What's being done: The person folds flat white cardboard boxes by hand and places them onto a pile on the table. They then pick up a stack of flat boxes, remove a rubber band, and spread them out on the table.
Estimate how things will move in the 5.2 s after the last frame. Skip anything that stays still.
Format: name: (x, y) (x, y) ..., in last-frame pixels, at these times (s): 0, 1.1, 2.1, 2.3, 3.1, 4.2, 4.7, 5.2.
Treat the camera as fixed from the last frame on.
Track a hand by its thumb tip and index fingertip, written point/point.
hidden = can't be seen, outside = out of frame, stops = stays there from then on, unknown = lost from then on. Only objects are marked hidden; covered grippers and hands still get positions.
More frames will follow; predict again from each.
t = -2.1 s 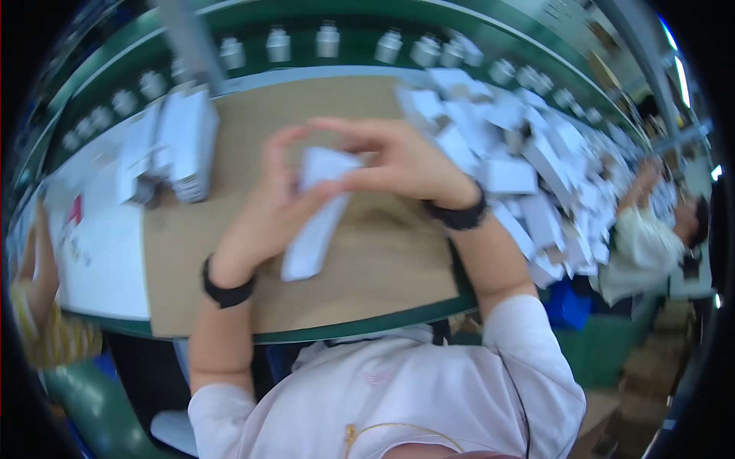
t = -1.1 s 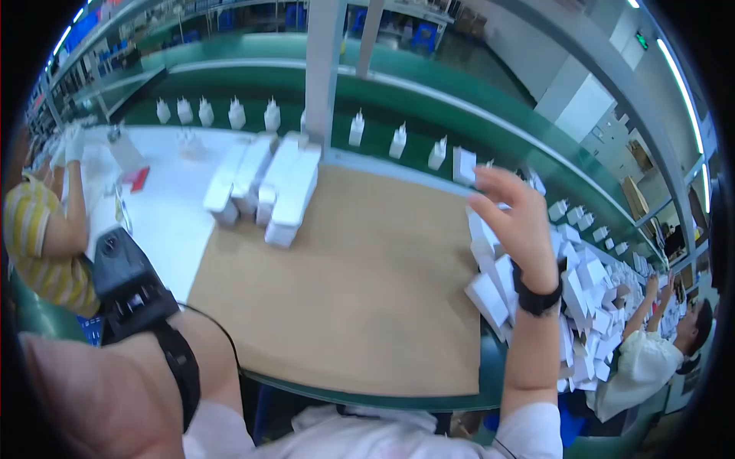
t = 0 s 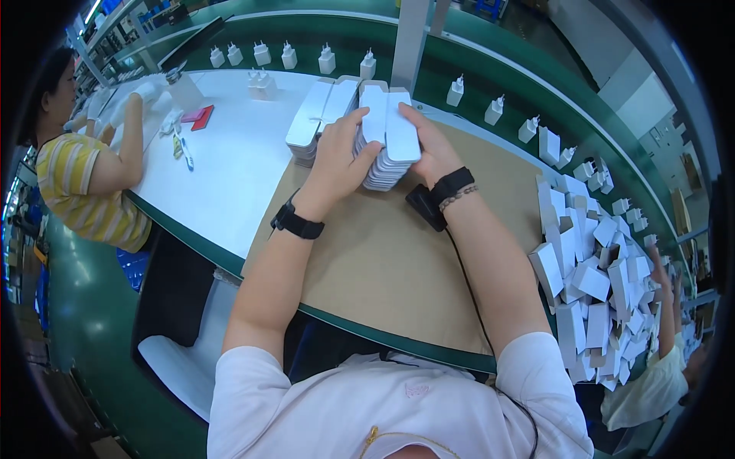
stack of flat white boxes: (386, 133) (502, 208) (529, 223) (521, 217) (481, 202) (499, 195) (510, 192) (497, 193)
thin translucent band: hidden hidden (495, 201) (487, 188) (474, 239) (482, 221) (474, 206) (484, 240)
left hand: (376, 146)/(364, 110) (467, 193)/(470, 182) (483, 216)/(468, 182) (478, 215)/(462, 180) (486, 213)/(470, 168) (470, 228)/(476, 222) (430, 196)/(427, 192) (479, 214)/(478, 205)
right hand: (400, 105)/(387, 108) (543, 206)/(509, 188) (543, 221)/(499, 209) (539, 216)/(494, 204) (524, 204)/(481, 198) (502, 215)/(532, 188) (522, 205)/(549, 187) (487, 224)/(545, 184)

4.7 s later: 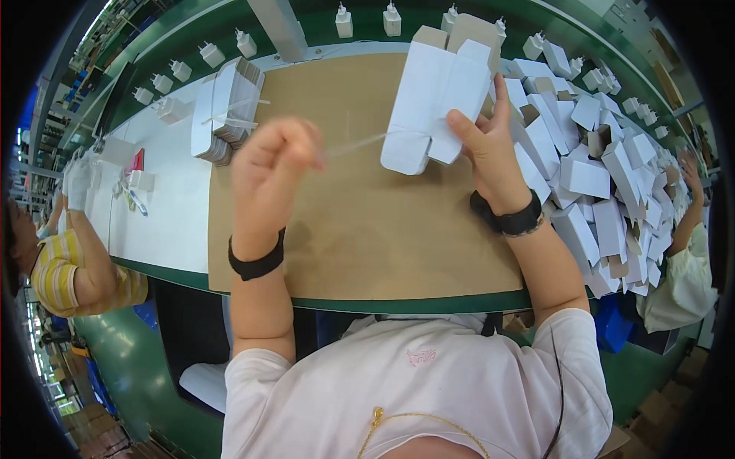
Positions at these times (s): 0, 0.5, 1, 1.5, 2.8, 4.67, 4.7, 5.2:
stack of flat white boxes: (441, 101) (419, 109) (418, 111) (401, 146) (419, 199) (381, 179) (379, 180) (362, 152)
thin translucent band: (373, 139) (414, 171) hidden hidden hidden (245, 292) (246, 299) hidden
left hand: (307, 153)/(310, 148) (398, 143)/(391, 133) (352, 112)/(353, 135) (380, 82)/(373, 92) (336, 58)/(338, 63) (176, 333)/(171, 333) (193, 330)/(182, 329) (346, 238)/(335, 189)
right hand: (454, 112)/(494, 81) (412, 151)/(482, 77) (408, 162)/(483, 71) (421, 119)/(442, 80) (439, 131)/(438, 105) (376, 253)/(351, 212) (373, 250)/(349, 207) (329, 176)/(337, 127)

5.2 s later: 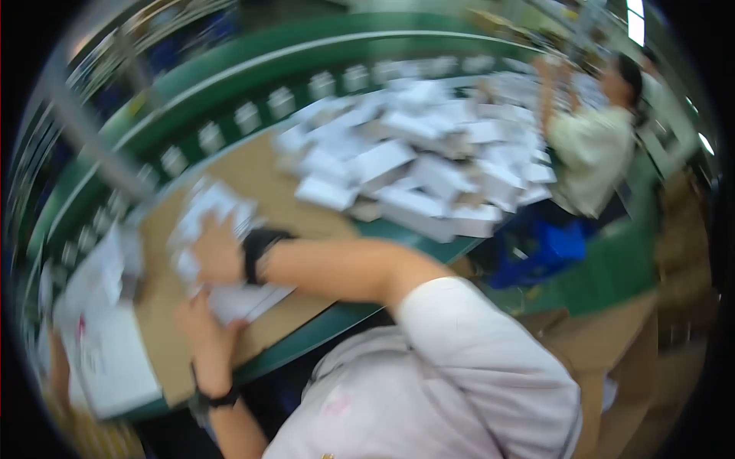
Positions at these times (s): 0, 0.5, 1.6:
stack of flat white boxes: (224, 252) (228, 243) (236, 331)
left hand: (236, 321)/(206, 287) (199, 289)/(173, 257) (205, 187)/(217, 151)
right hand: (206, 281)/(196, 242) (217, 222)/(217, 196) (270, 250)/(239, 185)

